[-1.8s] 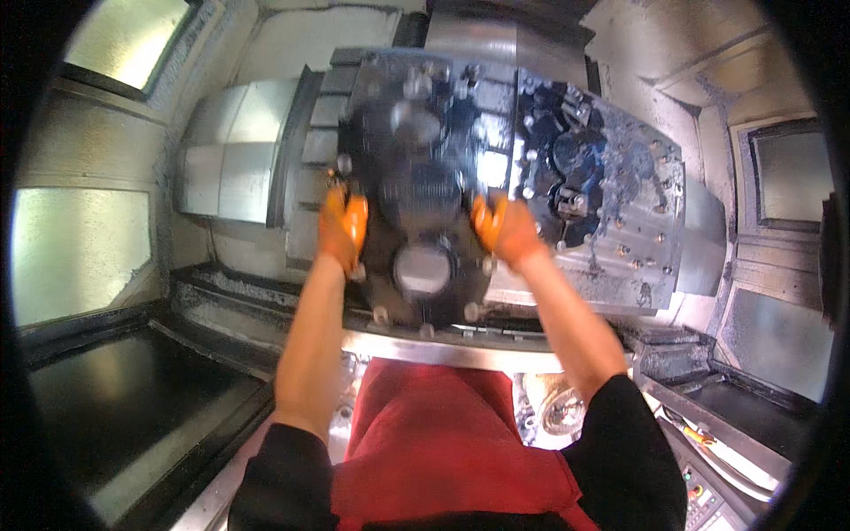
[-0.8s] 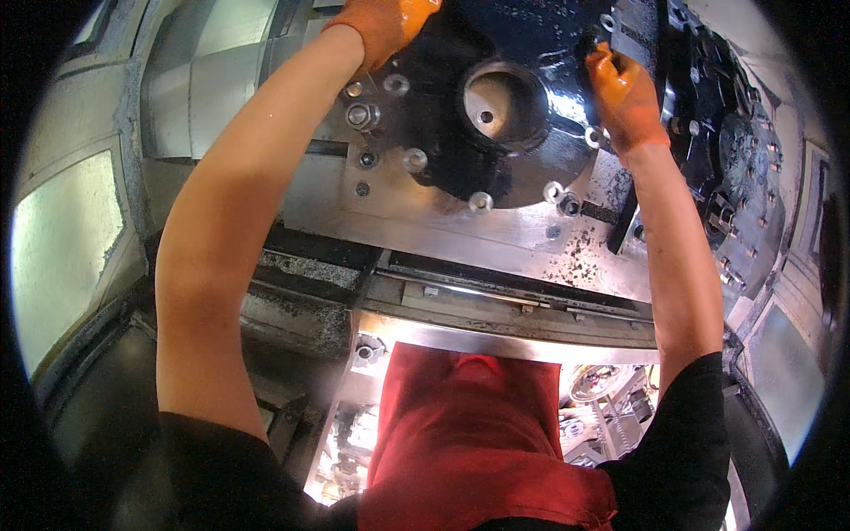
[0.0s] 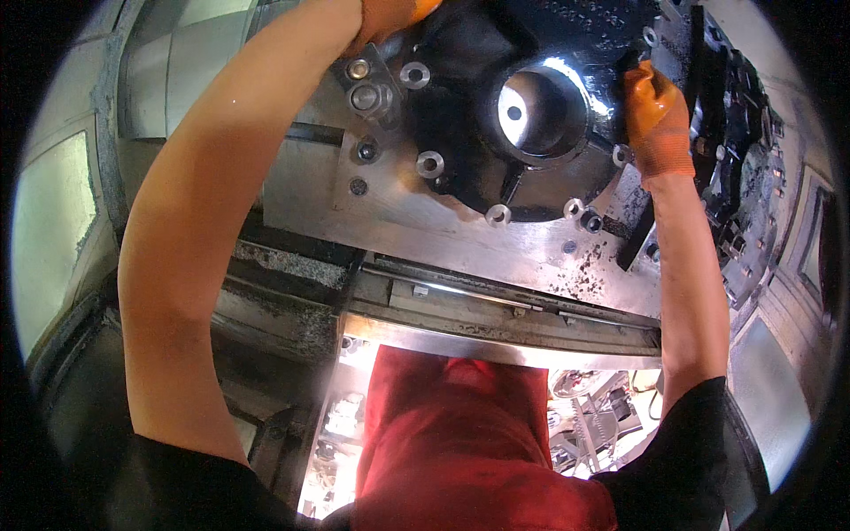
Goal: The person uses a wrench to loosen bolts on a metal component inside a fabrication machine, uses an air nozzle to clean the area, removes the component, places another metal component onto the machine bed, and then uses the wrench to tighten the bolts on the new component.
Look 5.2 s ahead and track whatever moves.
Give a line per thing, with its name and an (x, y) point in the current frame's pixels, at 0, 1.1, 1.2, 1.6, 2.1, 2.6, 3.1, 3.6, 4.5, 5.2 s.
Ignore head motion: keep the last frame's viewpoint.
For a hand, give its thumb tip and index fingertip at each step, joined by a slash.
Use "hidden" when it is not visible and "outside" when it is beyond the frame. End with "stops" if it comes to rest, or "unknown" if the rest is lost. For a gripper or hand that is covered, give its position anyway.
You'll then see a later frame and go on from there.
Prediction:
black cast metal cover: (525, 66) (580, 34) (583, 26) (589, 22) (597, 32) (522, 31) (513, 33) (506, 42) (531, 29) (535, 32)
left hand: outside (351, 18)/outside (342, 74)/(335, 52) (368, 67)/(373, 56) (323, 43)/(341, 31) outside outside outside outside outside
right hand: (624, 73)/(622, 75) (637, 73)/(632, 92) (639, 76)/(637, 92) (641, 76)/(637, 82) (643, 80)/(640, 80) (609, 79)/(609, 84) (599, 87)/(599, 106) outside (615, 96)/(627, 87) (617, 97)/(632, 86)

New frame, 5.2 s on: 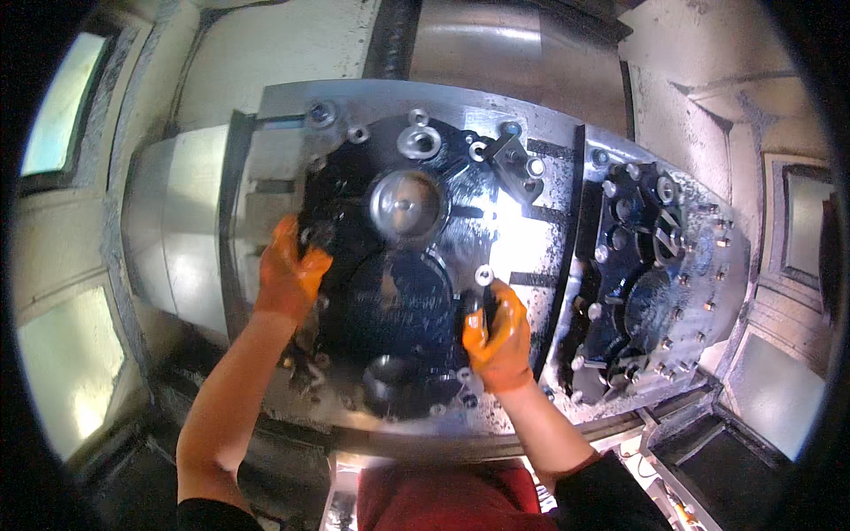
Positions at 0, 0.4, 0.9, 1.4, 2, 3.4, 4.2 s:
black cast metal cover: (398, 281) (376, 291) (379, 301) (387, 298) (379, 302) (398, 308) (398, 308)
slotted steel strap clamp: (301, 368) (301, 368) (301, 368) (301, 368) (313, 343) (305, 349) (300, 354)
left hand: (324, 247)/(306, 215) (435, 389)/(407, 361) (438, 422)/(431, 407) (453, 413)/(452, 403) (298, 326)/(286, 308) (286, 320)/(287, 300) (269, 322)/(281, 313)
right hand: (471, 313)/(494, 286) (356, 153)/(373, 76) (408, 325)/(408, 281) (408, 336)/(403, 302) (358, 336)/(358, 293) (449, 418)/(448, 400) (424, 400)/(417, 395)

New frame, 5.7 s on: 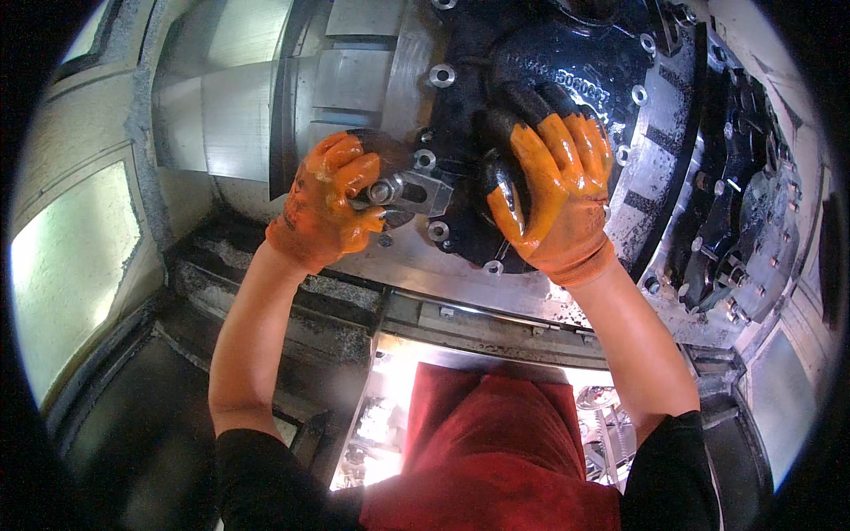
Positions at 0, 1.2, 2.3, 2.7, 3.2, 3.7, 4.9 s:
slotted steel strap clamp: (671, 27) (671, 27) (671, 27) (671, 27) (671, 27) (650, 12) (653, 18)
left hand: (378, 210)/(377, 175) (388, 196)/(381, 171) (387, 208)/(379, 173) (398, 193)/(376, 175) (378, 190)/(389, 140) (595, 117)/(580, 56) (600, 112)/(579, 47)
right hand: (506, 180)/(517, 133) (528, 178)/(537, 130) (523, 178)/(533, 122) (527, 179)/(538, 125) (513, 183)/(534, 128) (636, 7)/outside (642, 11)/outside

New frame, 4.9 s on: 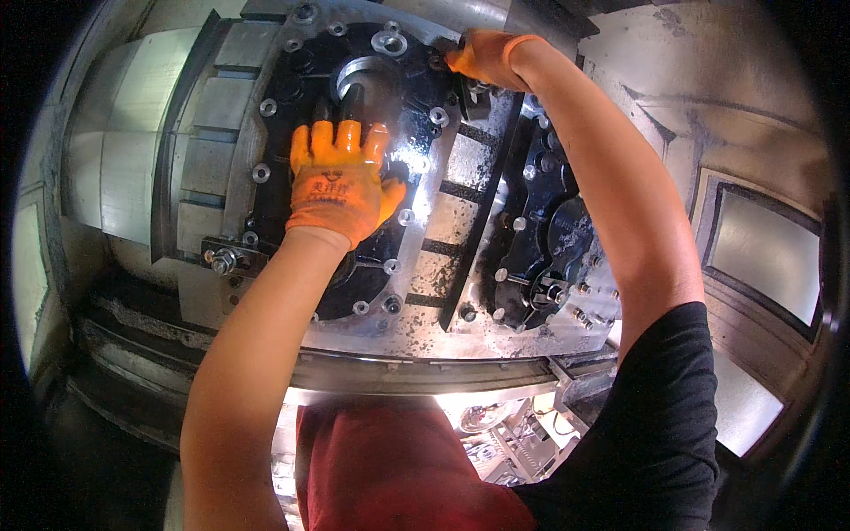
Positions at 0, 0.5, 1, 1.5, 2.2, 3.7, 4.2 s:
slotted steel strap clamp: (467, 82) (473, 87) (463, 82) (467, 81) (454, 85) hidden (483, 39)
left hand: (392, 182)/(375, 130) (393, 186)/(377, 134) (390, 182)/(375, 128) (387, 185)/(371, 133) (384, 185)/(369, 136) (343, 124)/(329, 78) (207, 198)/(180, 130)
right hand: (455, 78)/(468, 62) (510, 128)/(500, 100) (478, 106)/(470, 70) (473, 104)/(482, 61) (485, 97)/(492, 68) (325, 432)/(316, 414) (374, 442)/(371, 419)

